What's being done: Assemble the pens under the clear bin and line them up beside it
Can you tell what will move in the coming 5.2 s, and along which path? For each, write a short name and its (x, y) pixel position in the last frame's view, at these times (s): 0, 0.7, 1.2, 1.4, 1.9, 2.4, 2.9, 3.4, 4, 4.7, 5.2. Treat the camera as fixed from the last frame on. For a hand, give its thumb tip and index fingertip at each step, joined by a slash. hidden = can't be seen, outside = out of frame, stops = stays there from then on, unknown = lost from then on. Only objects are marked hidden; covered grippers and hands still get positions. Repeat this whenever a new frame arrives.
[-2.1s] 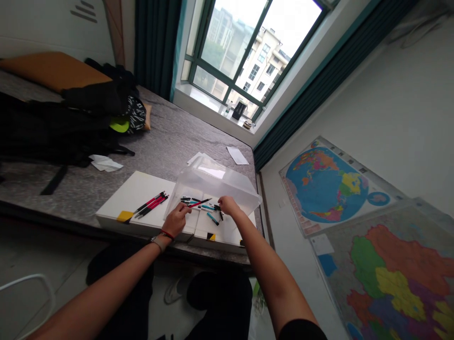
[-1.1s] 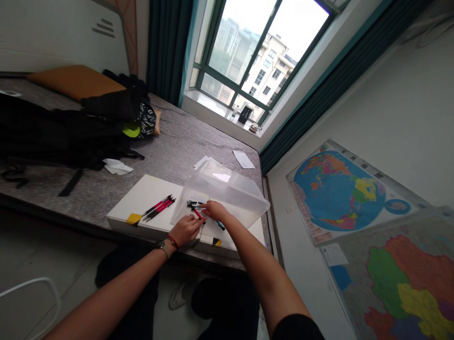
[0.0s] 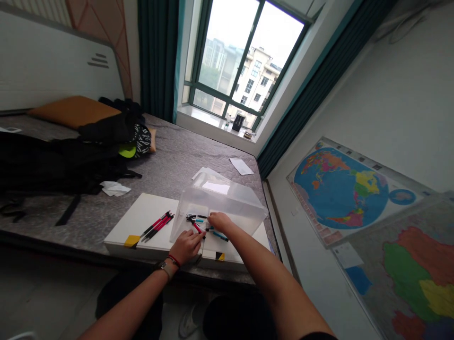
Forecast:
right hand: (212, 221)/(211, 223) (214, 233)/(211, 233) (219, 231)/(217, 230) (216, 230)/(215, 229) (212, 235)/(212, 235) (214, 232)/(213, 233) (217, 228)/(213, 235) (216, 229)/(212, 236) (216, 229)/(214, 234) (215, 229)/(214, 234) (213, 233)/(214, 232)

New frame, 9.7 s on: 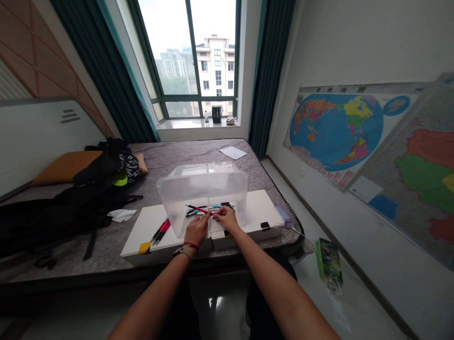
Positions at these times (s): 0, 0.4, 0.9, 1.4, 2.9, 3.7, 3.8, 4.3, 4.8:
red pen with black ends: (199, 210) (199, 211) (200, 213) (201, 212) (199, 210) (203, 209) (202, 209) (212, 218) (210, 209)
left hand: (206, 223)/(210, 211) (206, 222)/(210, 211) (207, 222)/(211, 211) (207, 223)/(211, 211) (207, 223)/(211, 211) (210, 222)/(209, 215) (210, 222)/(209, 215) (212, 224)/(212, 222) (205, 221)/(212, 215)

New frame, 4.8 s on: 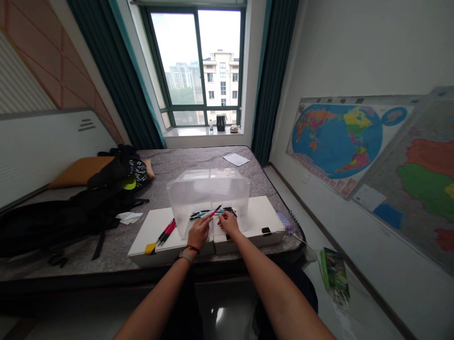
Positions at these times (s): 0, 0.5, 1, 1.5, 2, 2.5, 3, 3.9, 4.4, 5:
red pen with black ends: (213, 212) (170, 247) (143, 223) (136, 215) (163, 220) (163, 229) stops
left hand: (208, 224)/(215, 218) (172, 265)/(165, 254) (140, 233)/(137, 229) (142, 215)/(140, 205) (170, 218)/(168, 216) (163, 213)/(160, 209) (217, 227)/(222, 221) (196, 218)/(203, 207) (199, 214)/(204, 206) (208, 212)/(203, 204)

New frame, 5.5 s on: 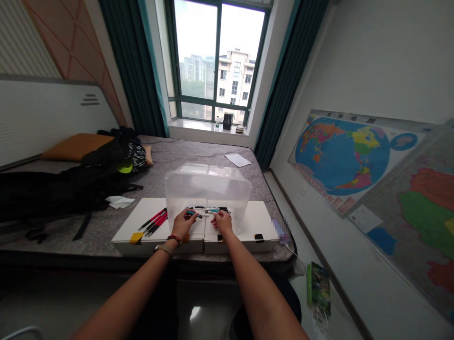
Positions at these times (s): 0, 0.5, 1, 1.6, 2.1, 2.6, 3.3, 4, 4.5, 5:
right hand: (216, 214)/(215, 217) (212, 217)/(211, 219) (218, 208)/(214, 208) (224, 210)/(222, 209) (225, 212)/(223, 212) (222, 212)/(221, 211) (212, 211)/(209, 210) (205, 208)/(203, 210) (204, 212)/(201, 211) (205, 207)/(202, 207)

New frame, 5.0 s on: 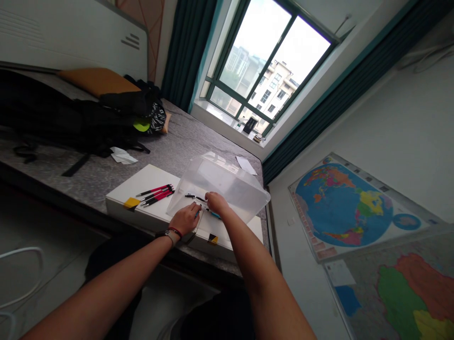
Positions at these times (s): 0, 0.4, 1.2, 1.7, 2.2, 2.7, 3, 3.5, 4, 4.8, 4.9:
teal pen with black grip: (196, 212) (197, 212) (198, 206) (199, 211) (202, 214) (200, 212) (201, 215) (204, 212) (211, 214) stops
right hand: (210, 201)/(206, 200) (206, 205)/(204, 205) (209, 207)/(209, 206) (209, 214)/(209, 213) (213, 211)/(215, 213) (216, 213)/(216, 213) (218, 214)/(216, 212) stops

